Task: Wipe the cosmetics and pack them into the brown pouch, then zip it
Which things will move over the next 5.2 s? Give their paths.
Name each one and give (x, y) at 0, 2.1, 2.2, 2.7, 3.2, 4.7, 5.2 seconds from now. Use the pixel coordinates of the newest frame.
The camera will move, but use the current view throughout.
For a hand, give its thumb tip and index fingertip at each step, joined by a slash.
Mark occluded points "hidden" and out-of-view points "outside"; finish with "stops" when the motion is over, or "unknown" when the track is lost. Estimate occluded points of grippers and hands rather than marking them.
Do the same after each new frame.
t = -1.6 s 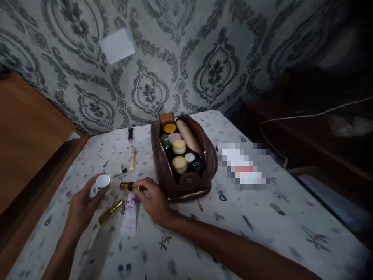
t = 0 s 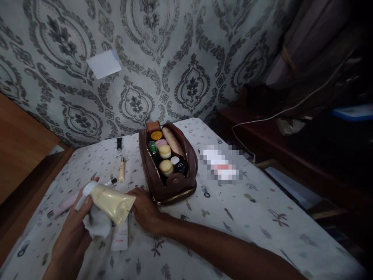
cream tube with white cap: (110, 201) hidden hidden hidden hidden (137, 223) (141, 222)
small black and gold cosmetic bottle: hidden (161, 146) (161, 146) (156, 154) (155, 160) (157, 167) (157, 167)
white wipe: (98, 223) (142, 208) (143, 204) (148, 189) hidden hidden hidden
left hand: (100, 192)/(96, 179) (134, 201)/(140, 167) (140, 207)/(156, 174) (141, 194)/(156, 168) (144, 195)/(155, 168) unknown
right hand: (134, 204)/(125, 205) (162, 139)/(162, 136) (163, 139)/(161, 135) (154, 152)/(156, 153) (158, 158)/(157, 161) (147, 236)/(141, 218) unknown

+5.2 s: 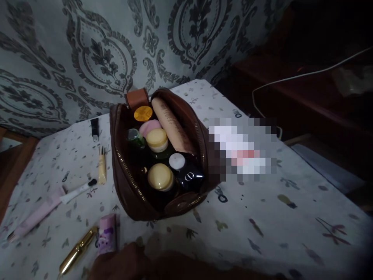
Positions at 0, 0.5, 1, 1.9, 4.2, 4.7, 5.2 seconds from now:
cream tube with white cap: (124, 277) (132, 277) (139, 276) (126, 251) outside stops
shiny gold mascara tube: (78, 250) (78, 250) (78, 250) (57, 270) hidden outside outside
white wipe: hidden (136, 273) outside outside hidden outside outside

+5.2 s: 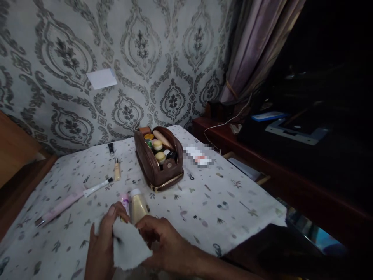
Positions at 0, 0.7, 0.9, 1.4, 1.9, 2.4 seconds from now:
shiny gold mascara tube: (122, 219) (157, 191) (171, 187) (170, 139) (159, 142) (157, 147)
white wipe: (129, 246) (165, 222) (166, 208) (149, 172) stops
left hand: (119, 206)/(126, 223) (161, 201)/(159, 186) (164, 201)/(171, 179) (132, 175)/(155, 156) (142, 174)/(153, 157) (146, 175)/(153, 157)
right hand: (132, 272)/(133, 241) (168, 200)/(161, 182) (174, 182)/(168, 180) (173, 136)/(171, 134) (158, 139)/(160, 143) (156, 149)/(162, 152)

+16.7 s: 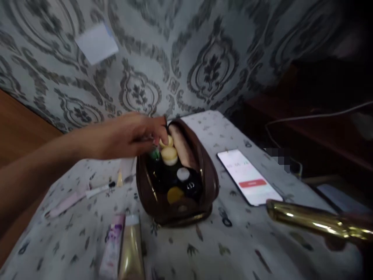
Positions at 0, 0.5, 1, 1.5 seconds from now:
white wipe: (127, 167) (124, 178) (121, 190) (118, 209)
small jar with pale yellow lid: (166, 142) (174, 145) stops

